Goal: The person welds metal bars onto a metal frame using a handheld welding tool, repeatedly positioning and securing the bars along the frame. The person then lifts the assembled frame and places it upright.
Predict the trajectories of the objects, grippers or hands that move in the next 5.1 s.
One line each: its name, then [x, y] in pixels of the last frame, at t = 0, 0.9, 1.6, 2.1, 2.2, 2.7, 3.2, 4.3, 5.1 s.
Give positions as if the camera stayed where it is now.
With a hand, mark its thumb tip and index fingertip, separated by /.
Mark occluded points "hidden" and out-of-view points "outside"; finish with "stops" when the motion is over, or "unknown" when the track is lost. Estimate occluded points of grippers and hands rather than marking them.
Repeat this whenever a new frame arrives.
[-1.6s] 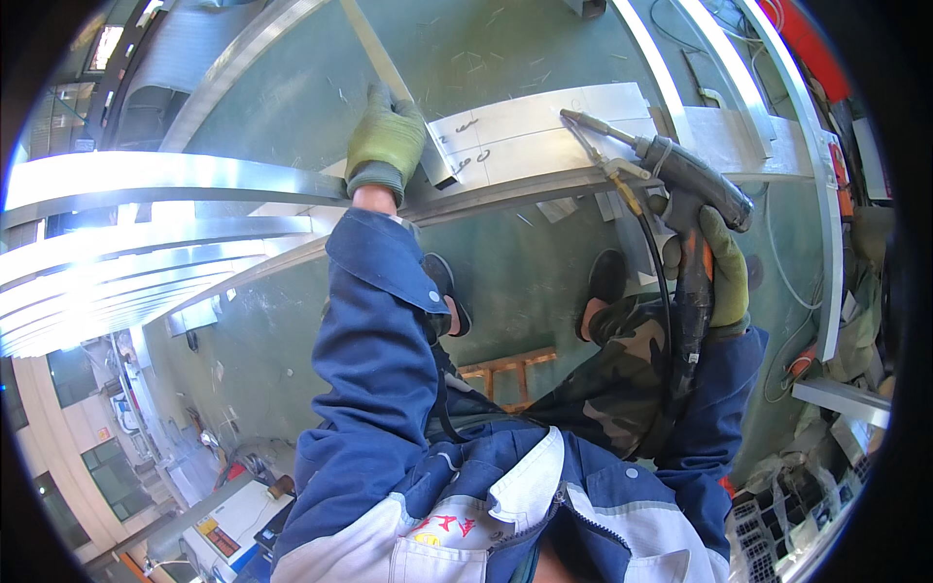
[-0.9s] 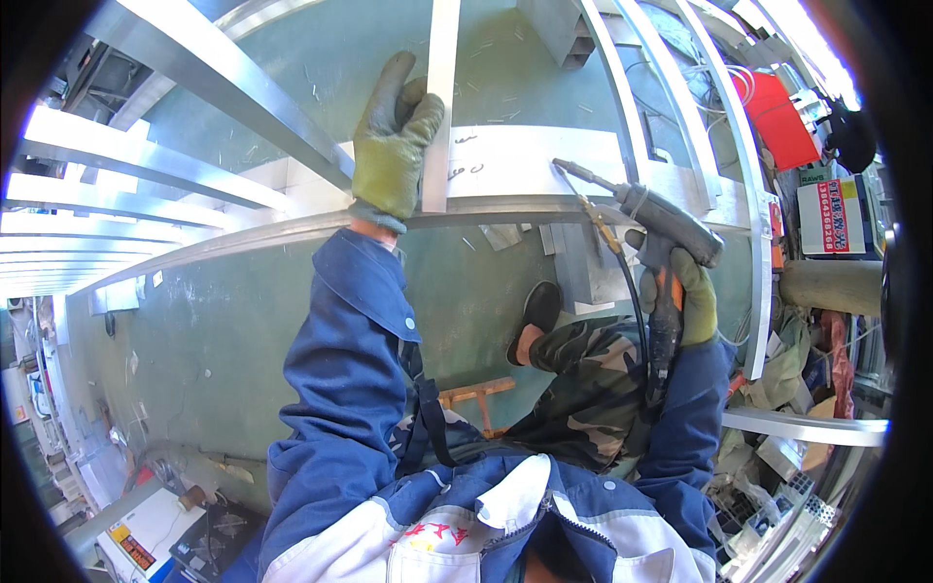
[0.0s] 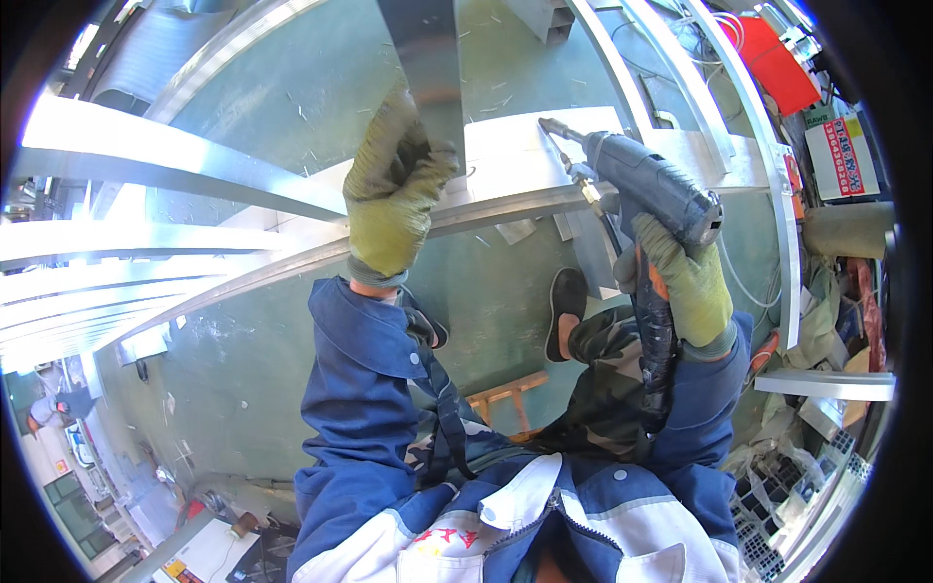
handheld welding gun: [650, 197] [657, 191] [659, 190] [660, 188] [660, 188] [661, 186] [660, 186] [664, 188] [767, 253]
square metal bar: [427, 51] [315, 47] [316, 56] [351, 62] [351, 62] [352, 62] [355, 70] [344, 58] [434, 40]
left hand: [449, 162]/[410, 92] [440, 182]/[433, 151] [445, 171]/[441, 158] [445, 176]/[438, 156] [445, 175]/[437, 159] [449, 171]/[443, 160] [448, 175]/[442, 156] [443, 177]/[442, 160] [445, 167]/[444, 139]
right hand: [640, 222]/[623, 198] [659, 215]/[637, 196] [664, 208]/[639, 195] [673, 215]/[646, 201] [672, 215]/[646, 204] [681, 225]/[655, 202] [696, 241]/[673, 199] [677, 213]/[648, 199] [817, 304]/[754, 277]

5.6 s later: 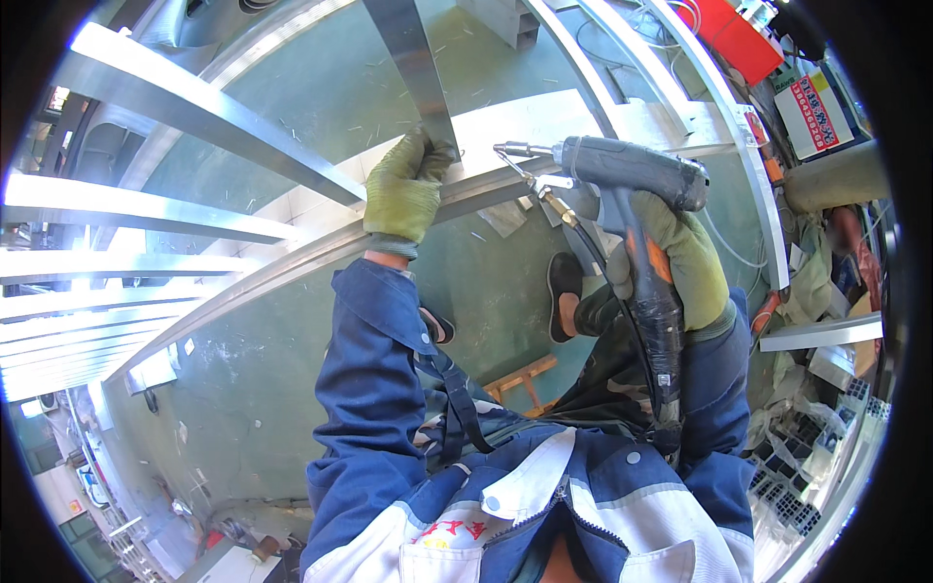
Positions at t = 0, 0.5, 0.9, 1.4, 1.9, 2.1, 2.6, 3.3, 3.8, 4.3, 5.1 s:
handheld welding gun: [624, 181] [615, 181] [604, 174] [595, 168] [593, 168] [593, 168] [592, 168] [596, 165] [591, 167] stops
square metal bar: [408, 51] [398, 52] [348, 32] [341, 34] [342, 36] [341, 36] [340, 37] [342, 36] [342, 37] [344, 38] [352, 39]
left hand: [445, 148]/[444, 137] [443, 151]/[443, 139] [436, 154]/[434, 136] [438, 154]/[433, 139] [438, 155]/[435, 136] [434, 155]/[433, 137] [434, 155]/[433, 136] [434, 156]/[434, 138] [433, 156]/[432, 135] [439, 158]/[436, 138] [433, 158]/[426, 141]
right hand: [652, 191]/[615, 193] [634, 191]/[603, 199] [621, 183]/[587, 183] [611, 181]/[574, 182] [605, 179]/[570, 176] [603, 180]/[570, 179] [604, 183]/[569, 186] [610, 180]/[575, 178] [608, 176]/[570, 178] [597, 189]/[565, 184] [594, 188]/[559, 172]

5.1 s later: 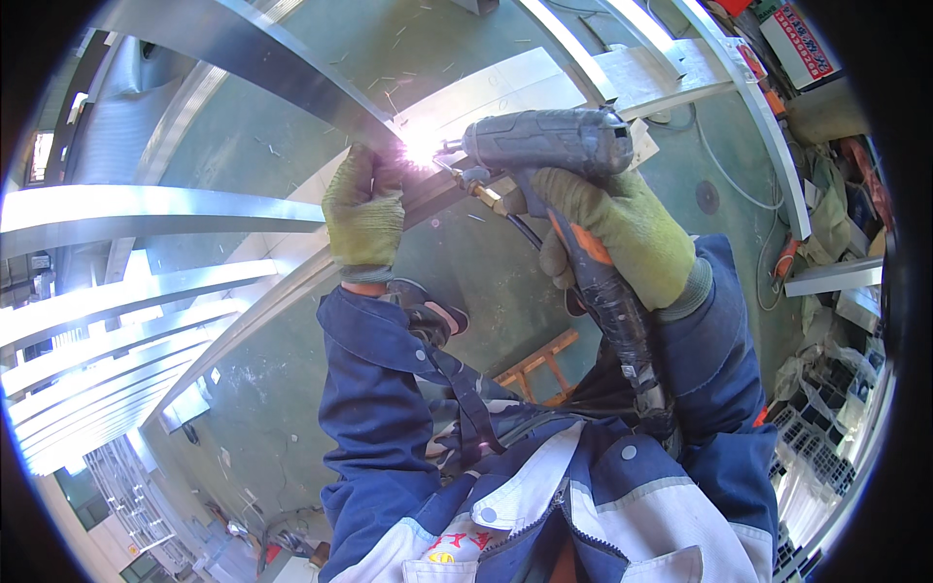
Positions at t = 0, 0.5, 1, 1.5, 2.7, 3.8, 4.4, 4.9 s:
handheld welding gun: [547, 152] [549, 160] [554, 170] [576, 170] [403, 299] [401, 279] [401, 281] [403, 286]
square metal bar: [274, 61] [275, 61] [277, 61] [266, 58] [202, 221] [202, 144] [210, 151] [211, 161]
left hand: [392, 161]/[381, 144] [389, 163]/[372, 144] [395, 155]/[383, 136] [393, 155]/[385, 140] outside outside outside outside
right hand: [558, 178]/[517, 162] [565, 199]/[525, 181] [567, 213]/[529, 179] [592, 199]/[552, 177] [436, 347]/[428, 249] [430, 325]/[431, 235] [433, 328]/[437, 236] [430, 332]/[437, 242]

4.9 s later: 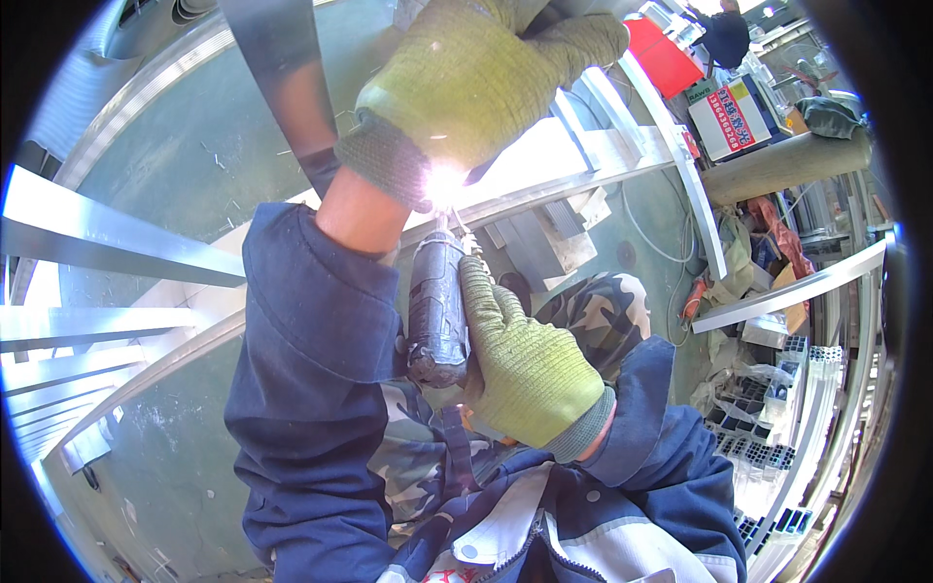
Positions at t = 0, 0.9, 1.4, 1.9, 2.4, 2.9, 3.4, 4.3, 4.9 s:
handheld welding gun: [439, 308] [461, 326] [545, 344] [527, 339] [539, 316] [504, 307] [513, 305] stops
square metal bar: [528, 87] [548, 96] [576, 53] outside [518, 32] stops
square metal bar: [567, 117] [567, 117] [567, 117] [567, 117] [567, 117] [567, 117] [509, 68] [568, 46] [551, 37]
left hand: [619, 40]/[601, 32] [604, 33]/[582, 29] [577, 22]/[548, 15] [528, 4]/outside [455, 56]/[404, 26] [540, 130]/[518, 102] [520, 116]/[484, 99] [561, 102]/[540, 75] [534, 123]/[531, 72]
right hand: [467, 354]/[479, 266] [485, 377]/[498, 284] [558, 388]/[569, 313] [534, 373]/[545, 315] [534, 343]/[540, 296] [506, 322]/[504, 302] [520, 317]/[513, 303] stops

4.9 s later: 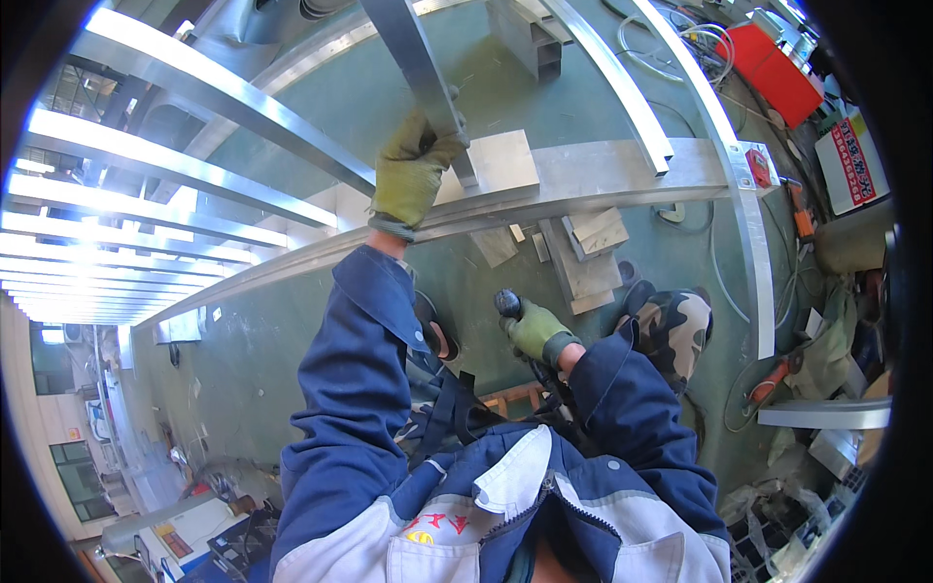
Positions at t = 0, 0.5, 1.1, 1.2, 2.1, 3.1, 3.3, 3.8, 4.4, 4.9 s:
handheld welding gun: [509, 306] [509, 306] [511, 307] [510, 308] [511, 309] [513, 311] [512, 310] [522, 300] [624, 243] [598, 181]
square metal bar: [417, 66] [431, 86] [431, 95] [428, 97] [441, 104] [445, 118] [445, 119] [452, 116] [455, 101] [418, 80]
right hand: [504, 318]/[510, 308] [505, 319]/[511, 309] [506, 319]/[513, 308] [506, 319]/[513, 309] [507, 322]/[515, 313] [508, 322]/[518, 309] [508, 323]/[517, 310] [514, 317]/[518, 311] [626, 268]/[617, 266] [614, 184]/[590, 201]

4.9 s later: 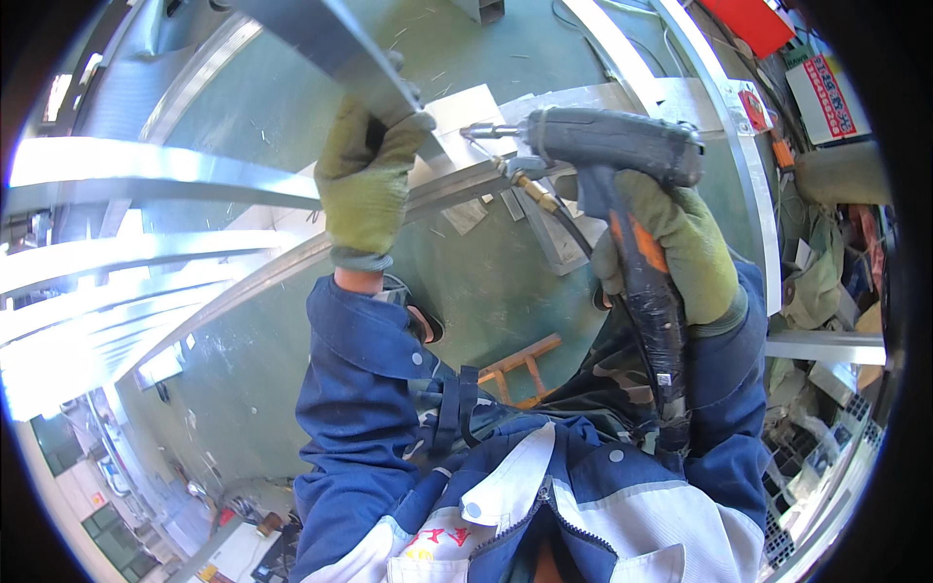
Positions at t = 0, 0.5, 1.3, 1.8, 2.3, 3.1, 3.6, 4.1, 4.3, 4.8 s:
handheld welding gun: [606, 154] [591, 159] [591, 159] [588, 160] [585, 158] [579, 160] [578, 164] [581, 175] [583, 180] [604, 192]
square metal bar: [338, 47] [306, 41] [306, 40] [302, 40] [301, 41] [302, 41] [321, 45] [327, 48] [327, 45] [343, 45]
right hand: [633, 162]/[594, 177] [616, 168]/[579, 190] [617, 174]/[578, 192] [608, 184]/[575, 194] [604, 187]/[568, 189] [597, 190]/[561, 169] [594, 194]/[560, 189] [594, 198]/[561, 195] [597, 207]/[563, 202] [628, 213]/[590, 205]

